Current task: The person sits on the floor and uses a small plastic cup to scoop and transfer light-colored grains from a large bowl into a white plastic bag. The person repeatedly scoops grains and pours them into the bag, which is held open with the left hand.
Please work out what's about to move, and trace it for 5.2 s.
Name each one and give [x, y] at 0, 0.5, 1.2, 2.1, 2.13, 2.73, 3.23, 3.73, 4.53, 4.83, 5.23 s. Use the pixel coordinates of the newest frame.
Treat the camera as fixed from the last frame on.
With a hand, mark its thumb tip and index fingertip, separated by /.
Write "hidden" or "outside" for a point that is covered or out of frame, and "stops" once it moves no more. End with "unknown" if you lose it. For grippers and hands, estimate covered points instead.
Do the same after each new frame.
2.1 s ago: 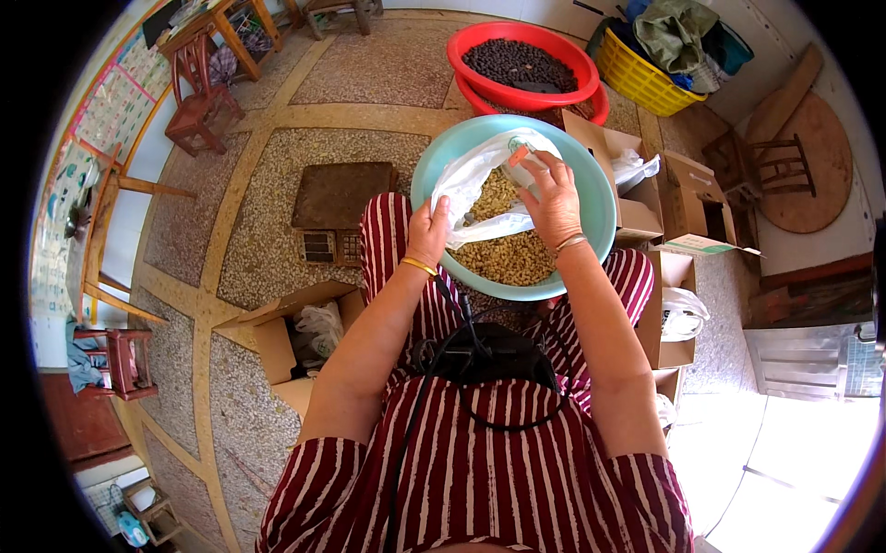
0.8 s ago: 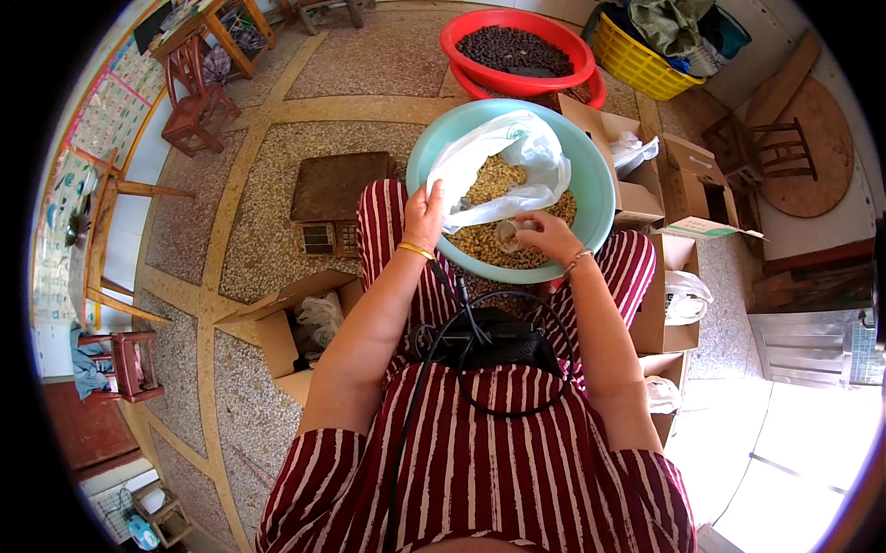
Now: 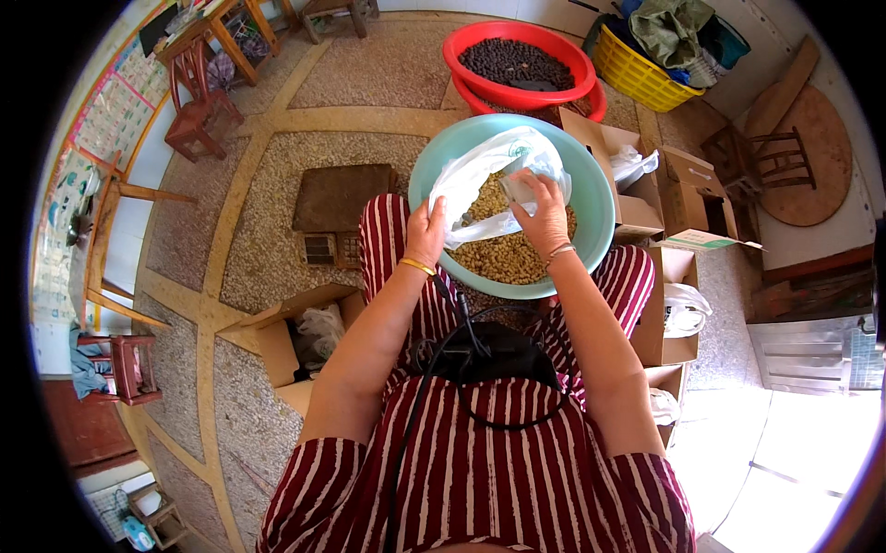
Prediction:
small clear plastic cup: [521, 188] [532, 184] [513, 250] [511, 191] [509, 188] [526, 224] [518, 253] [520, 214] [531, 208] [533, 235] [531, 248]
right hand: [517, 205]/[522, 177] [528, 203]/[539, 173] [511, 255]/[510, 240] [513, 204]/[516, 174] [512, 204]/[514, 173] [523, 233]/[531, 210] [513, 256]/[512, 243] [532, 214]/[533, 199] [530, 220]/[539, 196] [531, 242]/[532, 228] [528, 254]/[533, 240]

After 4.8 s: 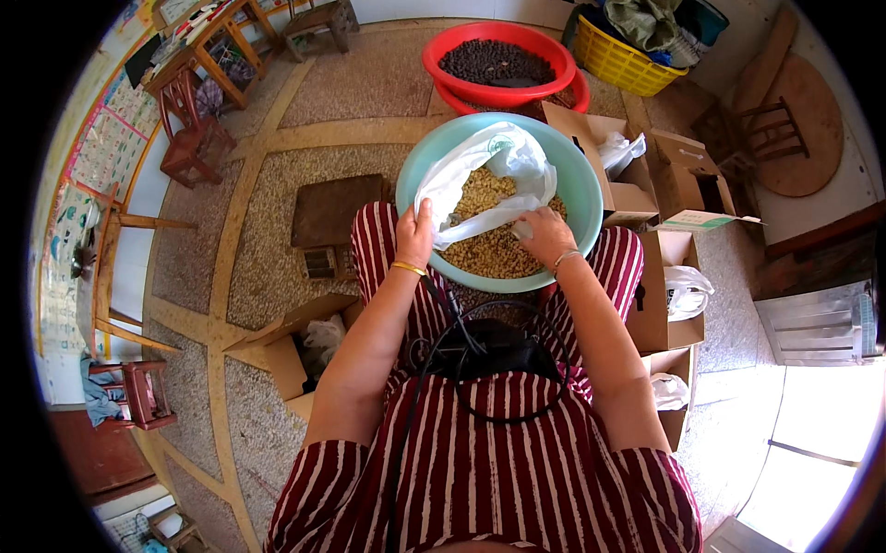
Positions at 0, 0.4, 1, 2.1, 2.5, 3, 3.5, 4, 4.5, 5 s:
small clear plastic cup: [523, 229] [524, 243] [509, 241] [507, 165] [534, 226] [531, 230] [526, 229] [524, 232] [524, 235] [518, 247]
white plastic bag: [485, 184] [483, 185] [485, 185] [479, 185] [484, 184] [482, 189] [487, 183] [489, 182] [490, 182] [473, 170]
left hand: [427, 200]/[433, 199] [426, 201]/[434, 204] [428, 201]/[435, 203] [430, 201]/[438, 200] [432, 200]/[437, 198] [442, 197]/[446, 195] [440, 195]/[441, 193] [437, 196]/[439, 195] [436, 196]/[440, 191] [418, 171]/[427, 173]
right hand: [522, 237]/[522, 223] [521, 250]/[526, 236] [519, 239]/[519, 227] [510, 185]/[515, 153] [531, 238]/[545, 210] [530, 248]/[539, 217] [525, 247]/[536, 216] [524, 247]/[533, 217] [521, 251]/[532, 222] [520, 256]/[524, 233]

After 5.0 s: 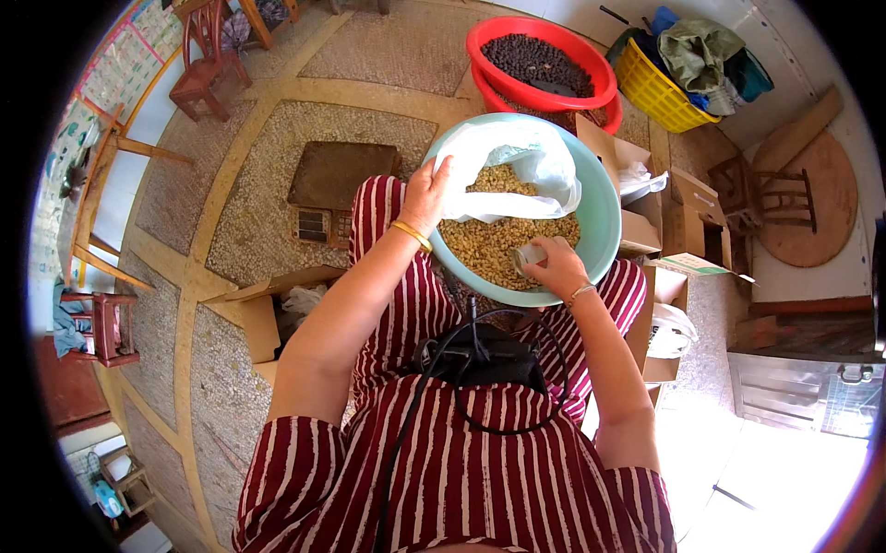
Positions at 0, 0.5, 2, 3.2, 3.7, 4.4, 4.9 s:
small clear plastic cup: [529, 257] [511, 251] [525, 251] hidden [537, 169] [502, 237] [521, 250]
left hand: [451, 160]/[456, 162] [442, 183]/[454, 183] [460, 196]/[461, 186] stops
right hand: [529, 267]/[537, 245] [510, 263]/[513, 242] [532, 254]/[534, 227] [540, 213]/[544, 189] [536, 192]/[546, 163] [505, 243]/[504, 220] [532, 246]/[527, 233]

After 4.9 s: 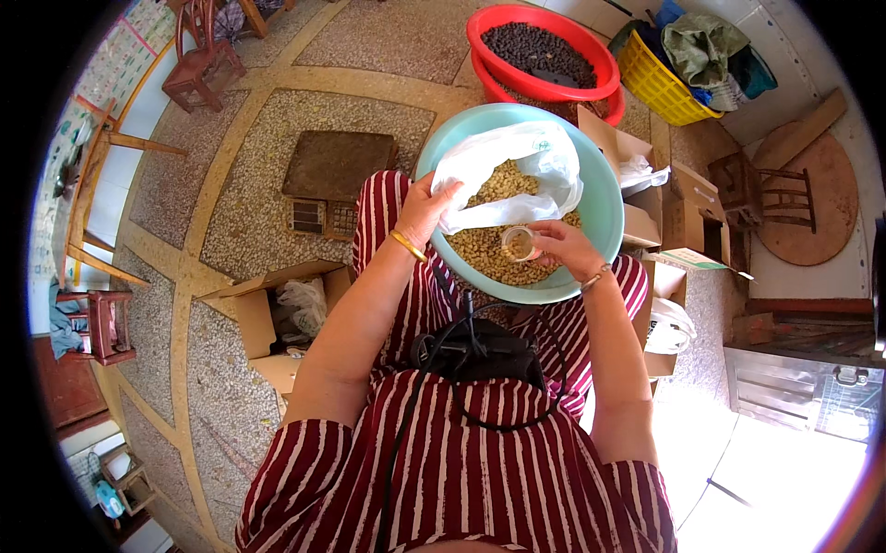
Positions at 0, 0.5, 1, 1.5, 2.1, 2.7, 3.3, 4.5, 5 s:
small clear plastic cup: [521, 243] [536, 169] [548, 180] [527, 241] [518, 250] [539, 173] [536, 197] [528, 236] [527, 168]
right hand: [532, 239]/[527, 226] [532, 191]/[540, 160] [545, 199]/[558, 173] [528, 248]/[529, 238] [526, 249]/[528, 236] [539, 191]/[550, 164] [533, 213]/[548, 183] [543, 230]/[541, 220] [527, 184]/[535, 156]

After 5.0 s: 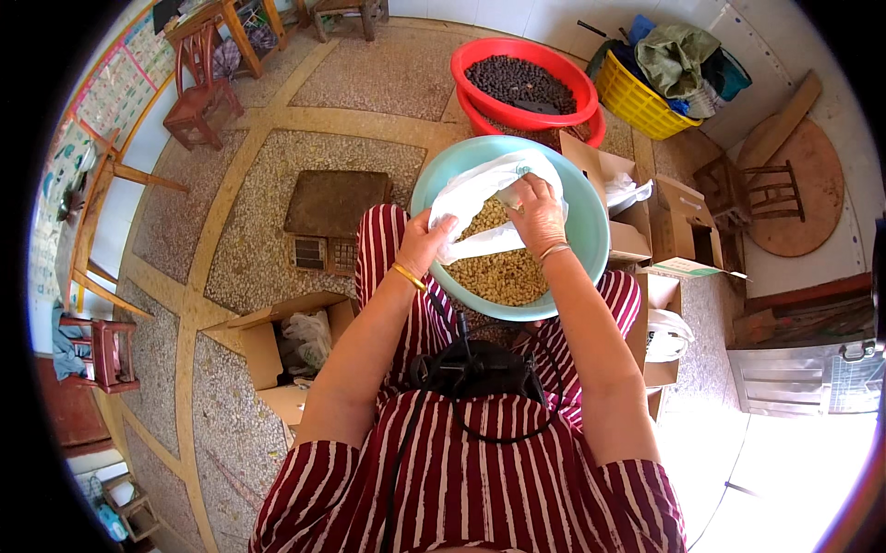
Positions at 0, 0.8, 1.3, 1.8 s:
small clear plastic cup: [512, 195] [502, 243] [520, 279] [518, 284]
right hand: [513, 211]/[518, 183] [499, 255]/[506, 231] [519, 286]/[520, 270] [511, 290]/[511, 273]

